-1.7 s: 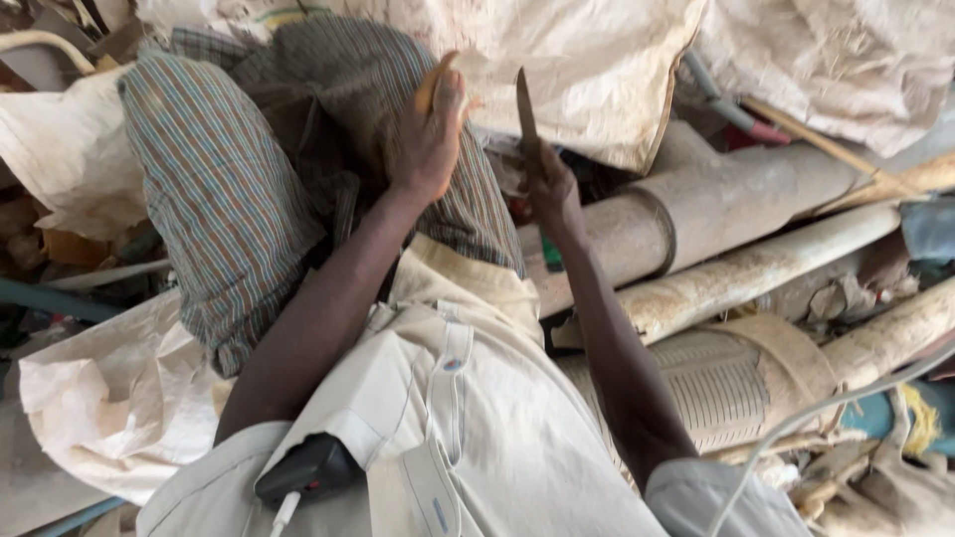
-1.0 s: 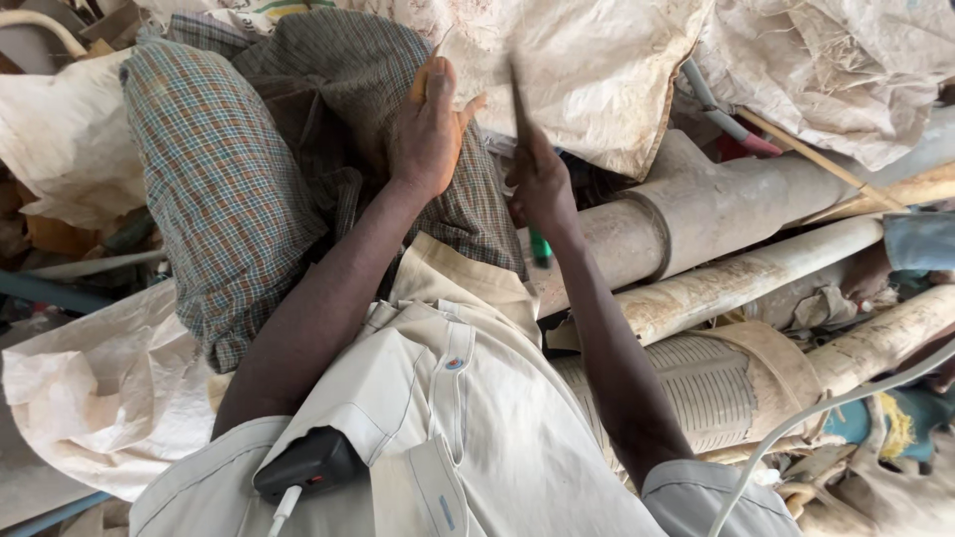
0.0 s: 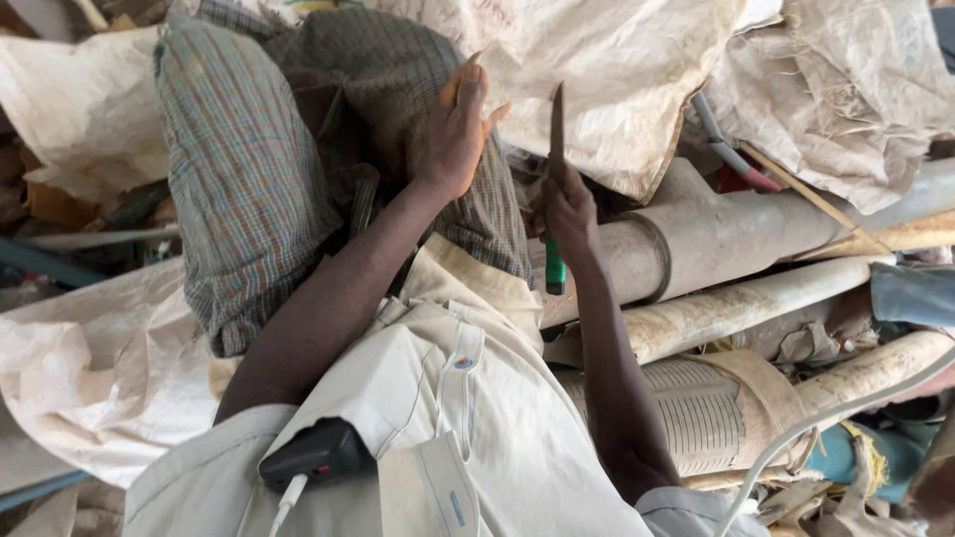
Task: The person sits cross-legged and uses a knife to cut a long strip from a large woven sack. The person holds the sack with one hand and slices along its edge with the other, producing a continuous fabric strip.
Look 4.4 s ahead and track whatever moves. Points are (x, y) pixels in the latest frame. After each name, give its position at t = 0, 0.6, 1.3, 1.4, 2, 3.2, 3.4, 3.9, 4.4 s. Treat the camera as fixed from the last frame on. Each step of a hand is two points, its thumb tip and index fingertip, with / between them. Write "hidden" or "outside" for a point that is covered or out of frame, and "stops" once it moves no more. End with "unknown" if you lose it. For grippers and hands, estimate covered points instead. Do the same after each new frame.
green-handled knife: (557, 170) (594, 117) (586, 103) (569, 108) (580, 154) (456, 189) (464, 160) (461, 152) (452, 131)
dirty off-white strip: (492, 63) (556, 96) (537, 142) (523, 147) (461, 103) (360, 59) (371, 63) (369, 66) (382, 73)
left hand: (468, 76)/(470, 53) (497, 99)/(513, 71) (507, 107)/(553, 118) (511, 106)/(520, 101) (441, 53)/(478, 49) (280, 10)/outside (305, 15)/outside (293, 1)/outside (302, 12)/outside
right hand: (548, 173)/(541, 154) (581, 117)/(602, 87) (560, 120)/(564, 82) (549, 120)/(550, 91) (563, 173)/(561, 138) (463, 209)/(457, 166) (469, 187)/(465, 145) (462, 184)/(461, 145) (461, 177)/(459, 136)

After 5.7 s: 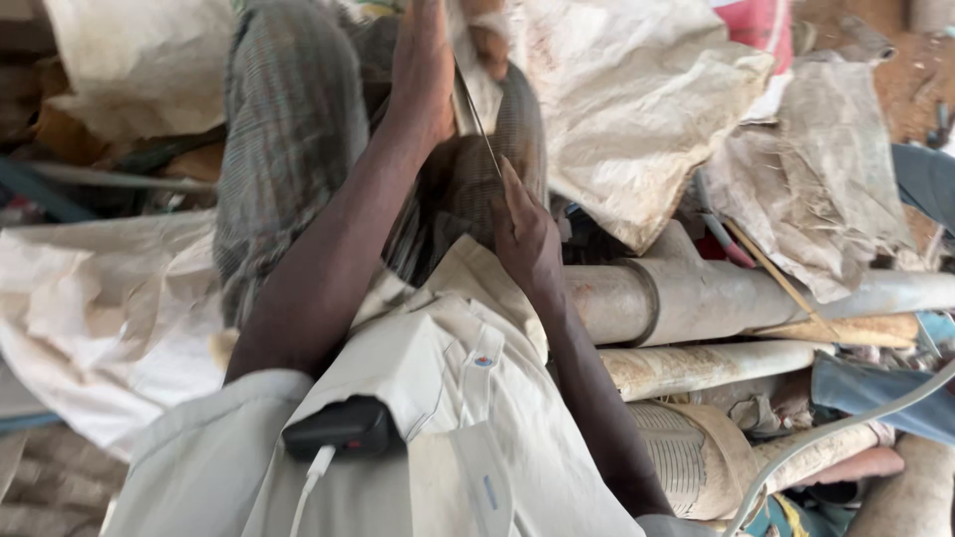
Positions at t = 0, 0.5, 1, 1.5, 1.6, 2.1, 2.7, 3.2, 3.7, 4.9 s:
green-handled knife: (497, 169) (497, 160) (498, 133) (492, 152) (488, 160) (497, 136) (493, 151) (495, 149) (493, 130) (486, 148)
dirty off-white strip: (472, 67) (457, 63) (459, 71) (459, 63) (444, 58) (440, 57) (454, 56) (439, 45) (435, 35) (438, 44)
left hand: outside outside outside/(467, 4) outside outside outside outside outside outside outside
right hand: (500, 191)/(506, 149) (501, 185)/(508, 143) (500, 177)/(505, 136) (495, 187)/(499, 142) (495, 189)/(499, 145) (503, 180)/(507, 138) (496, 181)/(504, 139) (499, 178)/(503, 135) (496, 174)/(500, 130) (491, 182)/(496, 138)

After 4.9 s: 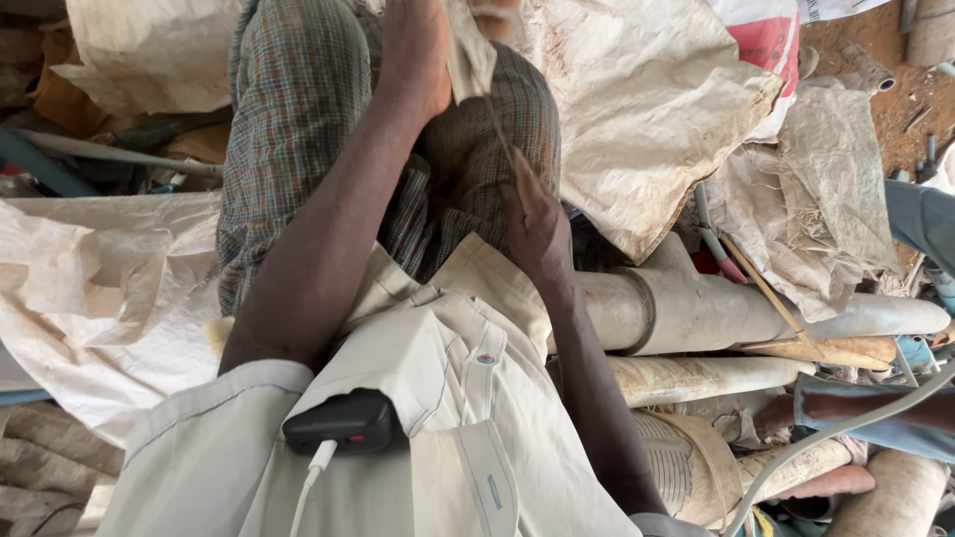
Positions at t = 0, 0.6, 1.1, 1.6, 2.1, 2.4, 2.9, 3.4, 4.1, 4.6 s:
green-handled knife: (506, 152) (506, 153) (518, 136) (518, 134) (516, 131) (508, 147) (518, 129) (518, 133) (516, 134) (510, 145)
dirty off-white strip: (467, 45) (460, 40) (475, 55) (483, 66) (481, 67) (470, 59) (479, 62) (482, 63) (475, 67) (484, 68)
left hand: outside outside outside/(495, 2) outside/(501, 1) outside outside outside outside/(502, 0) stops

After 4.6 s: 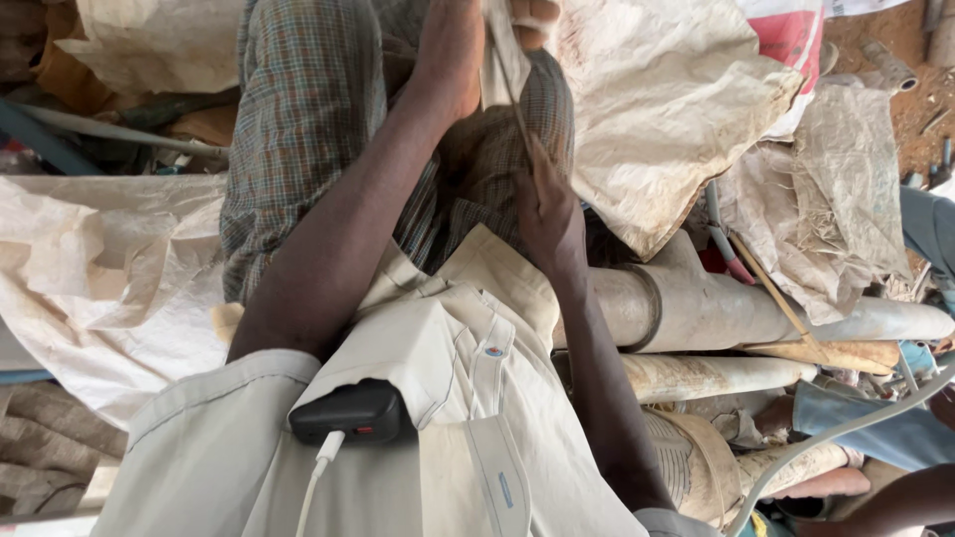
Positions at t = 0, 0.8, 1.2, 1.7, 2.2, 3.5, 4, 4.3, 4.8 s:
green-handled knife: (524, 134) (518, 146) (517, 144) (513, 139) (525, 131) (535, 125) (533, 149) (513, 178) (517, 153)
dirty off-white strip: (500, 52) (490, 25) (493, 29) (486, 42) (487, 52) (501, 57) (489, 52) (471, 56) (481, 62)
left hand: outside outside outside outside/(502, 3) outside outside outside outside outside
right hand: (525, 171)/(535, 129) (517, 176)/(529, 134) (519, 179)/(529, 137) (519, 170)/(530, 132) (524, 170)/(531, 133) (537, 159)/(539, 126) (522, 179)/(509, 157) (511, 208)/(499, 194) (516, 196)/(528, 156)

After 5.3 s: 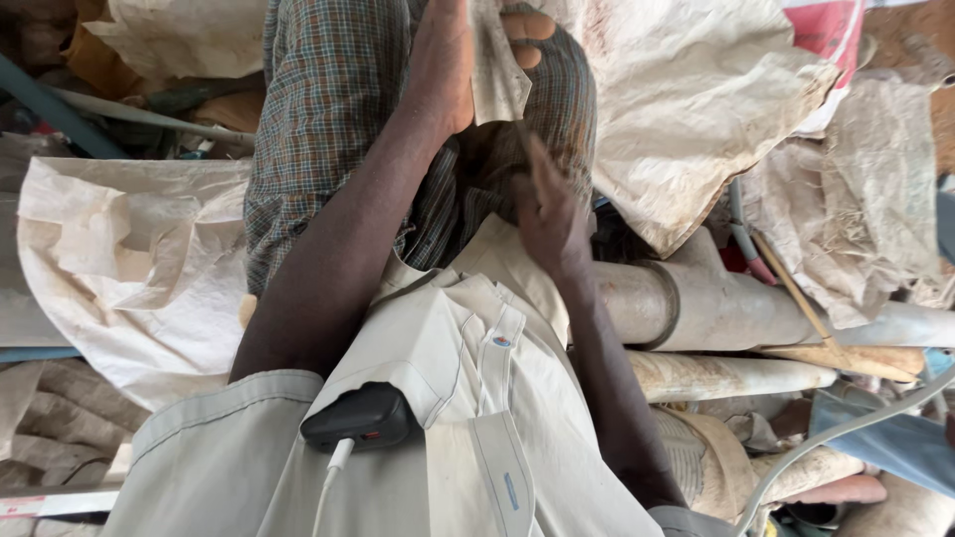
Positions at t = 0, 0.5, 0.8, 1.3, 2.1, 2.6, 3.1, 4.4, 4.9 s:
green-handled knife: (525, 140) (526, 131) (515, 131) (533, 115) (536, 115) (529, 129) (514, 133) (519, 116) (517, 132)
dirty off-white strip: (494, 63) (502, 54) (503, 59) (503, 68) (508, 75) (507, 77) (485, 65) (495, 75) (492, 70)
left hand: outside outside outside outside outside/(531, 6) outside/(527, 15) outside/(503, 0) outside/(512, 3) outside
right hand: (526, 180)/(531, 134) (522, 173)/(532, 129) (521, 169)/(532, 122) (526, 165)/(539, 117) (531, 157)/(540, 112) (526, 154)/(536, 105) (515, 169)/(527, 122) stops

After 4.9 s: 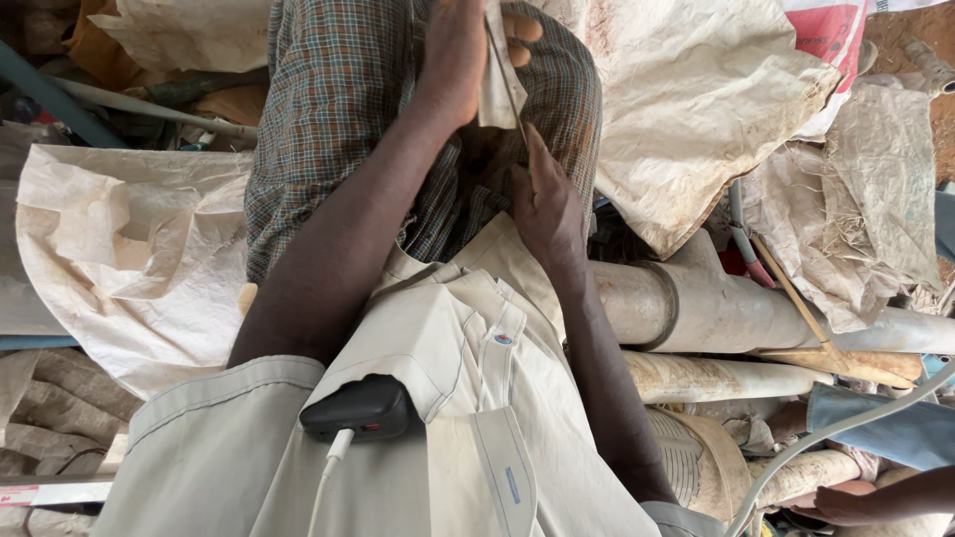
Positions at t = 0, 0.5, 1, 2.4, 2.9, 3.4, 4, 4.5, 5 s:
green-handled knife: (521, 128) (535, 115) (540, 108) (512, 128) (521, 118) (519, 135) (521, 120) (510, 132) (509, 126)
dirty off-white strip: (497, 66) (508, 72) (510, 77) (498, 69) (495, 75) (500, 75) (501, 83) (498, 77) (491, 86)

